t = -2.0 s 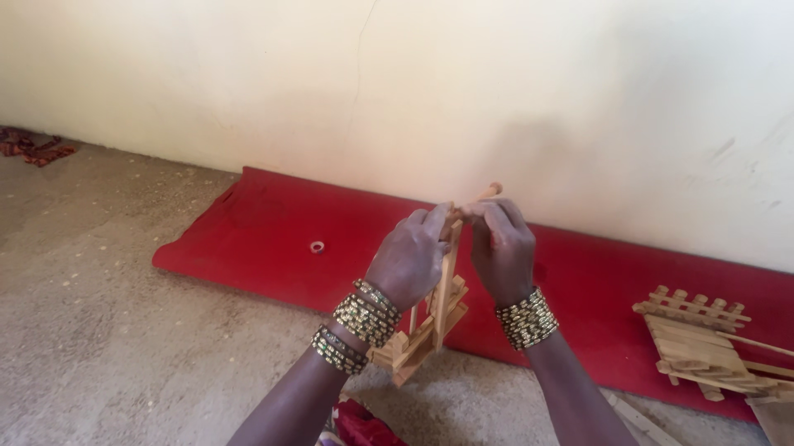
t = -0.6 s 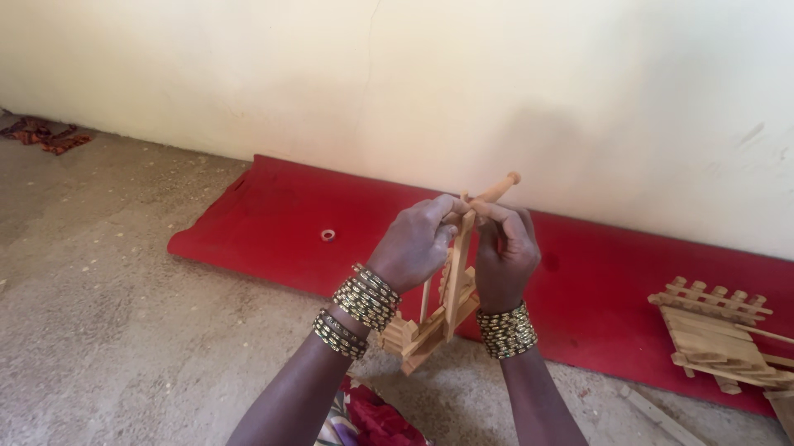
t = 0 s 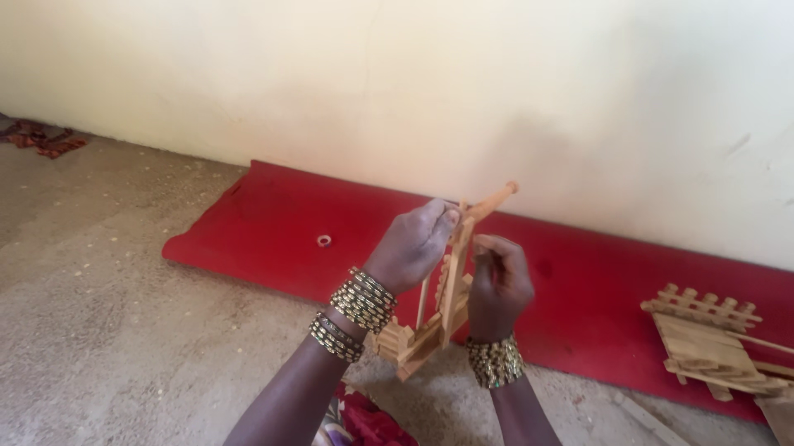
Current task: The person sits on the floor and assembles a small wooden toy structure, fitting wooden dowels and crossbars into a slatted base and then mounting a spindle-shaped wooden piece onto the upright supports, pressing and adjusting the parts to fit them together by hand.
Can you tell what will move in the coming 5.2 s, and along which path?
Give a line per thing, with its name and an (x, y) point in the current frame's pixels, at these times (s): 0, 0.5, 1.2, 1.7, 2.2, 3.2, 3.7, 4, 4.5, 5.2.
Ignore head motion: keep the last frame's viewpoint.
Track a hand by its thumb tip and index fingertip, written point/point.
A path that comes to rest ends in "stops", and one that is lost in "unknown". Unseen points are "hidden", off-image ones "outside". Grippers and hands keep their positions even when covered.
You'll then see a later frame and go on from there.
wooden toy cart with spindle-shaped yoke: (452, 270) (444, 274) (445, 272) (447, 276) (443, 275) (456, 289) (456, 284) (440, 286) (457, 283) (451, 276)
left hand: (452, 213)/(454, 220) (458, 211)/(455, 227) (432, 252)/(437, 234) (453, 265)/(448, 255) (443, 291)/(439, 281) (444, 300)/(450, 292) (442, 295)/(438, 294) (438, 260)/(445, 248) (440, 267)/(442, 270) (427, 272)/(434, 264)
right hand: (481, 245)/(480, 237) (465, 246)/(464, 237) (461, 275)/(463, 275) (463, 278)/(465, 281) (451, 297)/(451, 297) (442, 329)/(443, 325) (429, 332)/(429, 331) (444, 277)/(447, 271) (440, 306)/(444, 301) (428, 311)/(432, 311)

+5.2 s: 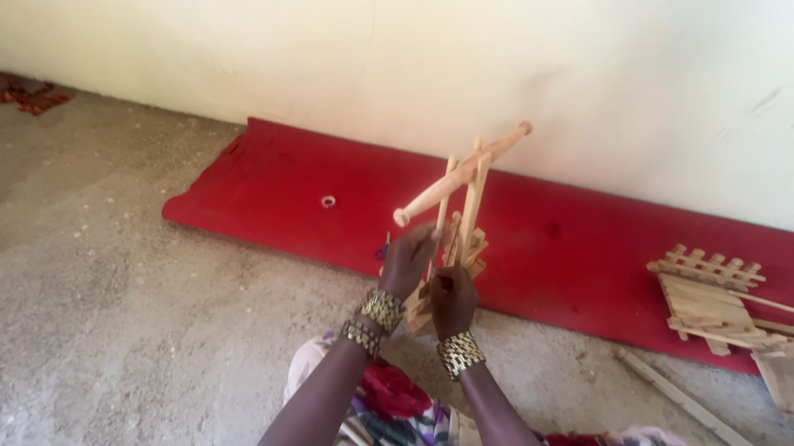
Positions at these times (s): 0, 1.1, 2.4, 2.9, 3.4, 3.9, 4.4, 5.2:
wooden toy cart with spindle-shaped yoke: (460, 235) (452, 241) (448, 237) (450, 242) (440, 239) (440, 243) (439, 245) (442, 250)
left hand: (437, 231)/(444, 224) (457, 227)/(443, 198) (459, 225)/(456, 206) (458, 233)/(454, 216) (454, 243)/(446, 228) (450, 278)/(438, 248) (442, 266)/(428, 239) (445, 267)/(433, 252)
right hand: (436, 271)/(440, 270) (463, 206)/(463, 201) (462, 202)/(456, 196) (464, 189)/(463, 183) (451, 235)/(450, 231) (464, 259)/(464, 255) (453, 274)/(455, 275) (479, 254)/(479, 254)

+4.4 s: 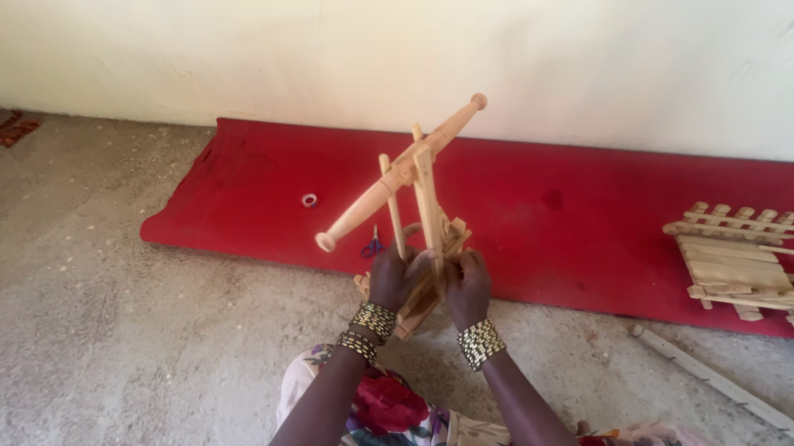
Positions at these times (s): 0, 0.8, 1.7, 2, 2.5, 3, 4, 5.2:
wooden toy cart with spindle-shaped yoke: (431, 229) (436, 233) (440, 226) (436, 221) (440, 230) (445, 234) (446, 237) (421, 231)
left hand: (434, 253)/(417, 225) (438, 253)/(424, 238) (439, 244)/(427, 232) (433, 243)/(416, 230) (438, 251)/(424, 251) (440, 254)/(428, 253) (429, 283)/(425, 256) (426, 259)/(422, 256)
right hand: (449, 258)/(452, 258) (477, 231)/(477, 231) (454, 260)/(457, 261) (434, 274)/(444, 276) (407, 305)/(415, 302) (409, 323)/(413, 318) (432, 306)/(437, 300) (441, 283)/(445, 283)

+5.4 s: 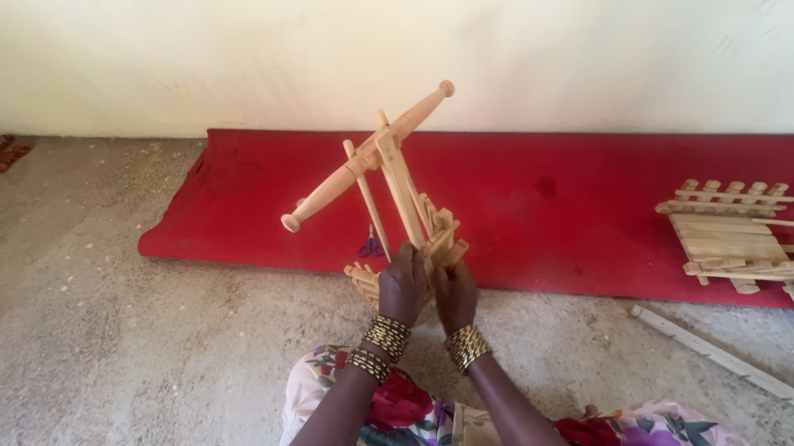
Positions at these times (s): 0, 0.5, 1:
left hand: (421, 252)/(418, 257) (433, 258)/(427, 260) (419, 231)/(431, 242)
right hand: (439, 270)/(443, 274) (449, 268)/(454, 264) (437, 242)/(435, 247)

